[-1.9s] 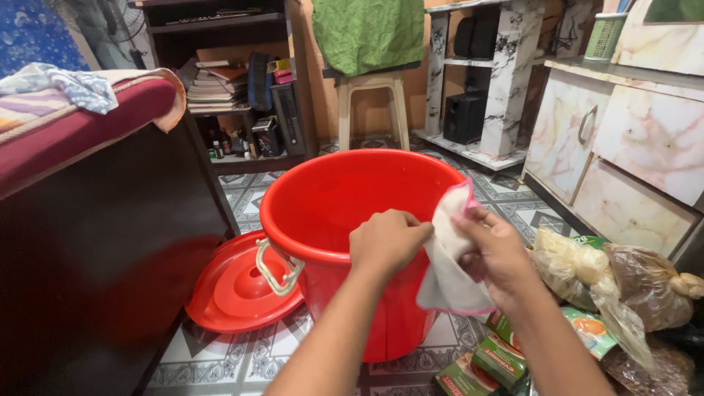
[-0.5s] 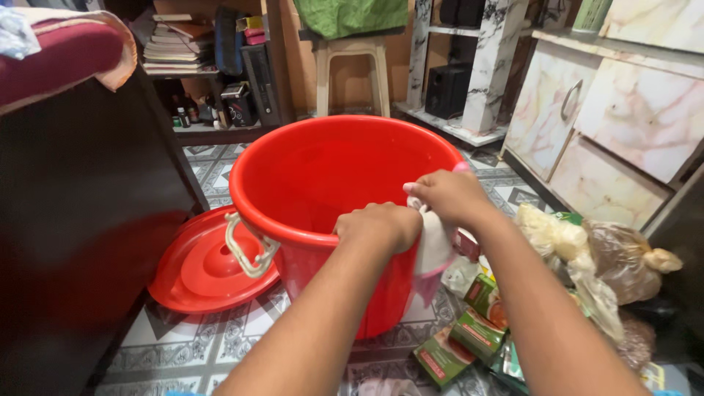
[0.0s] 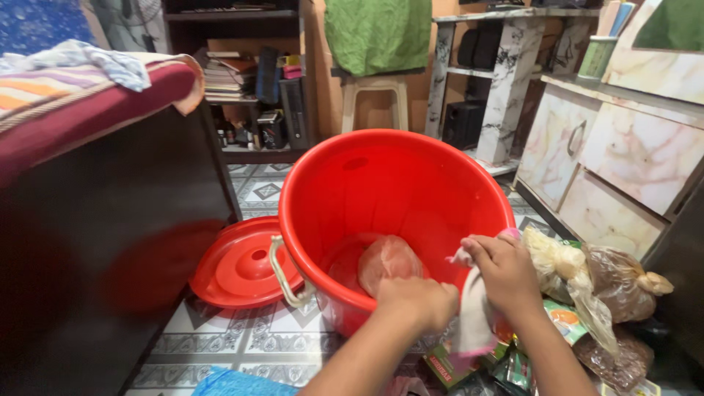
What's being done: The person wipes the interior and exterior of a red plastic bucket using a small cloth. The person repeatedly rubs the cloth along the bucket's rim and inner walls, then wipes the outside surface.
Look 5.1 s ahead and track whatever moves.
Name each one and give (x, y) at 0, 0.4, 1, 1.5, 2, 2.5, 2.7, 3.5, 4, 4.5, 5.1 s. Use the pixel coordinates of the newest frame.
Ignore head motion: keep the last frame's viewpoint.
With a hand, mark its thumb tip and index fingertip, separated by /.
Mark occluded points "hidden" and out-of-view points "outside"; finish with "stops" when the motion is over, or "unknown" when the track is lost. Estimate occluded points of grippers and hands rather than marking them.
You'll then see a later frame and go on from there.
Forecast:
red plastic bucket: (394, 231) (400, 232) (391, 233) (387, 231) (389, 233) (387, 230) (397, 234) (405, 236) (392, 240) (364, 253) (373, 244)
small pink and white cloth: (477, 308) (473, 324) (456, 318) (501, 231) (467, 248) (475, 217) (404, 284) (416, 332) (421, 299) (408, 284) (347, 267)
left hand: (439, 302)/(435, 311) (362, 273)/(368, 257) (300, 210)/(285, 191) (303, 219)/(283, 200) (299, 223)/(278, 203) (300, 225)/(279, 206) (310, 225)/(286, 203) (327, 239)/(302, 219) (305, 194)/(297, 195) (267, 223)/(272, 210) (295, 221)/(285, 211)
right hand: (467, 242)/(463, 246) (460, 268)/(457, 266) (447, 270)/(446, 270) (444, 244)/(444, 244) (375, 290)/(371, 259) (446, 284)/(456, 274) (376, 264)/(383, 282) (362, 301)/(346, 291) (444, 318)/(406, 301) (408, 338)/(405, 307) (362, 289)/(345, 262)

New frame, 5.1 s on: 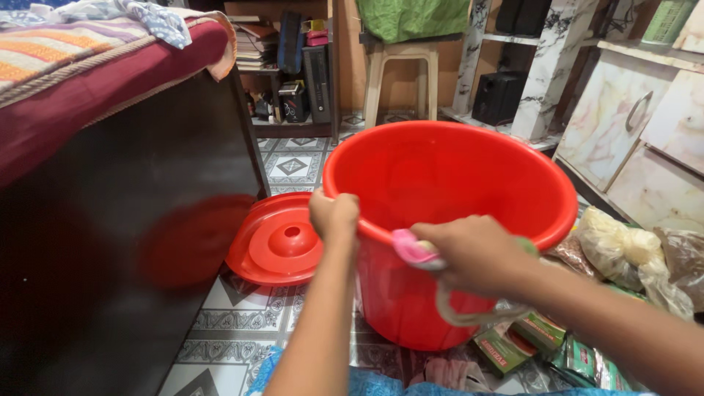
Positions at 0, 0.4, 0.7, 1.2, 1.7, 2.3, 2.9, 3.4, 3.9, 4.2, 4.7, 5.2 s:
red plastic bucket: (440, 225) (454, 232) (454, 233) (458, 233) (434, 235) (440, 239) (426, 246) (426, 245) (440, 240) (463, 225) (448, 239) (458, 227)
small pink and white cloth: (418, 250) (523, 235) (515, 247) (472, 268) (486, 237) (455, 286) (448, 303) (432, 262) (429, 254) (430, 233) (480, 149) (611, 83)
tied plastic bag with yellowish contents: (445, 249) (445, 249) (445, 249) (445, 249) (445, 249) (445, 249) (379, 265) (388, 267) (395, 269) (399, 256) (470, 179) (541, 118)
left hand: (349, 200)/(335, 189) (411, 219)/(353, 219) (371, 177)/(345, 152) (357, 201)/(348, 199) (358, 234)/(335, 228) (351, 268)/(326, 246) (356, 274)/(330, 245) (358, 270)/(333, 245) (355, 267)/(327, 235) (359, 263)/(319, 213) (364, 227)/(323, 196) (441, 172)/(394, 141)
right hand: (436, 274)/(414, 245) (513, 270)/(519, 256) (461, 226)/(470, 241) (403, 235)/(399, 258) (469, 223)/(447, 222) (429, 282)/(407, 266) (420, 287)/(414, 279) (414, 245)/(413, 236) (402, 226)/(411, 234) (418, 196)/(418, 206) (487, 83)/(483, 86) outside

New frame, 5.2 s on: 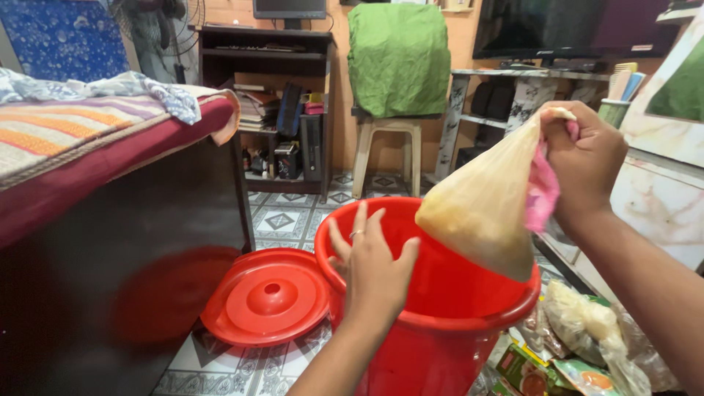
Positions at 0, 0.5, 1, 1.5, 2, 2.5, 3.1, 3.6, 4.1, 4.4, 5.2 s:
red plastic bucket: (429, 297) (429, 297) (429, 297) (429, 297) (407, 287) (412, 290) (438, 311) (441, 304) (433, 303) (422, 303) (415, 299)
small pink and white cloth: (541, 185) (590, 222) (593, 216) (504, 192) (418, 266) (419, 250) (681, 229) (645, 381) (602, 322) (551, 249) (465, 328)
tied plastic bag with yellowish contents: (486, 209) (562, 258) (547, 238) (459, 217) (394, 283) (394, 269) (692, 285) (606, 387) outside stops
left hand: (412, 243)/(375, 212) (496, 222)/(491, 228) (402, 221)/(399, 218) (329, 255)/(318, 252) (326, 252)/(318, 241) (322, 252)/(310, 235) (506, 282)/(478, 282) (537, 313)/(502, 308) (550, 302)/(514, 293) (544, 258)/(530, 254) (327, 265)/(321, 257)
right hand: (541, 111)/(534, 117) (568, 148)/(560, 149) (574, 142)/(569, 144) (497, 133)/(492, 136) (423, 232)/(415, 235) (423, 217)/(415, 212) (669, 161)/(651, 168) (631, 322)/(618, 318) (586, 264)/(579, 266) (552, 188)/(528, 192) (397, 299)/(410, 317)

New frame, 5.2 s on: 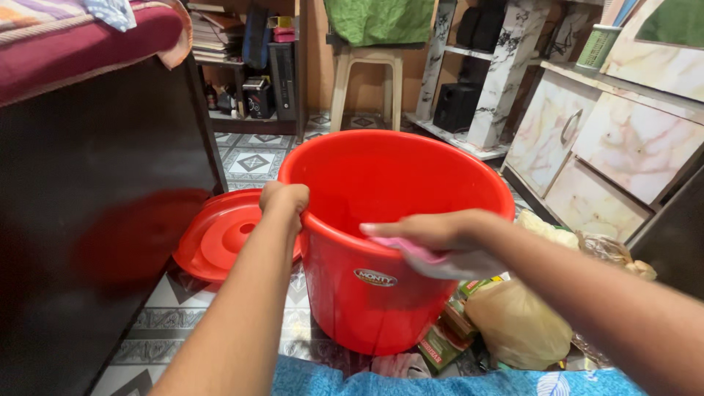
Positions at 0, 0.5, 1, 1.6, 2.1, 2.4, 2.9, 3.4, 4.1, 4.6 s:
red plastic bucket: (391, 233) (389, 238) (385, 237) (392, 226) (381, 229) (386, 231) (390, 224) (379, 222) (395, 217) (392, 211)
small pink and white cloth: (440, 259) (420, 259) (474, 247) (475, 202) (448, 237) (466, 211) (462, 241) (467, 198) (477, 205) (475, 203)
left hand: (298, 203)/(291, 194) (301, 200)/(296, 179) (294, 201)/(269, 182) (298, 189)/(273, 154) (289, 201)/(281, 151) (286, 189)/(283, 159) (289, 186)/(277, 172) (286, 195)/(264, 177) (314, 167)/(304, 162) (306, 183)/(288, 180)
right hand: (369, 232)/(384, 251) (334, 225)/(347, 252) (358, 232)/(387, 263) (428, 208)/(439, 229) (336, 225)/(358, 245) (432, 210)/(446, 240) (337, 243)/(376, 264) (428, 204)/(442, 231) (466, 188)/(481, 224) (462, 182)/(478, 208)

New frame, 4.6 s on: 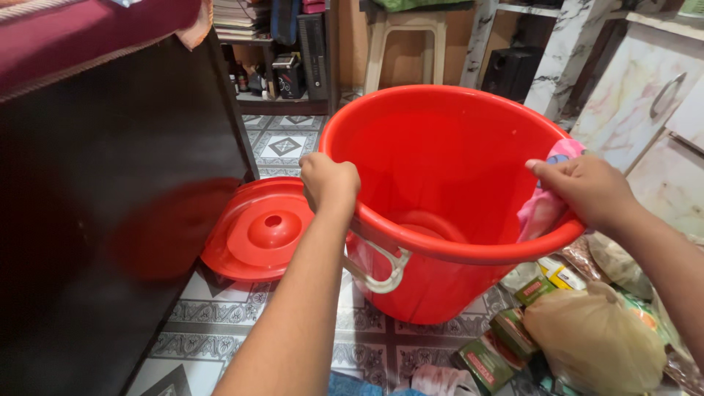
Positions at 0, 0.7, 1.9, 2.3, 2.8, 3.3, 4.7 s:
red plastic bucket: (442, 204) (459, 201) (444, 203) (430, 196) (468, 191) (475, 187) (427, 189)
small pink and white cloth: (548, 192) (583, 274) (573, 243) (565, 203) (544, 269) (595, 246) (494, 245)
left hand: (339, 171)/(319, 167) (339, 197)/(307, 187) (351, 203)/(330, 198) (339, 195)/(316, 193) (366, 200)/(340, 194) (351, 184)/(275, 121) (326, 188)/(306, 181)
right hand: (532, 167)/(551, 198) (445, 276)/(475, 285) (460, 228)/(477, 260) (468, 212)/(472, 231) (414, 229)/(431, 247) (486, 247)/(498, 266) (382, 211)/(402, 230)

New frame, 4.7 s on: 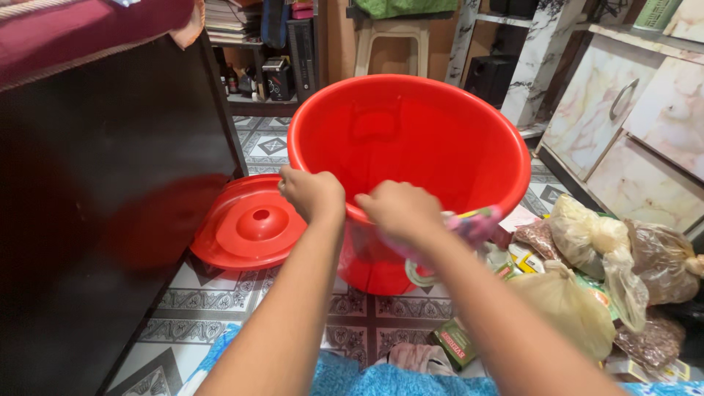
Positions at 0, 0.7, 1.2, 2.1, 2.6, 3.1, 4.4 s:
red plastic bucket: (405, 181) (398, 183) (412, 188) (480, 186) (475, 191) (417, 167) (390, 154)
small pink and white cloth: (462, 229) (500, 198) (519, 211) (459, 295) (445, 311) (491, 243) (439, 228)
left hand: (312, 180)/(294, 173) (304, 146)/(298, 142) (319, 169)/(299, 151) (382, 226)/(363, 203) (373, 227)/(353, 211) (353, 235)/(327, 221) (348, 209)/(342, 210)
right hand: (362, 199)/(381, 218) (475, 195)/(470, 216) (427, 201)/(447, 228) (425, 270)/(425, 277) (403, 269)/(404, 259) (443, 243)/(442, 241) (422, 250)/(419, 232)

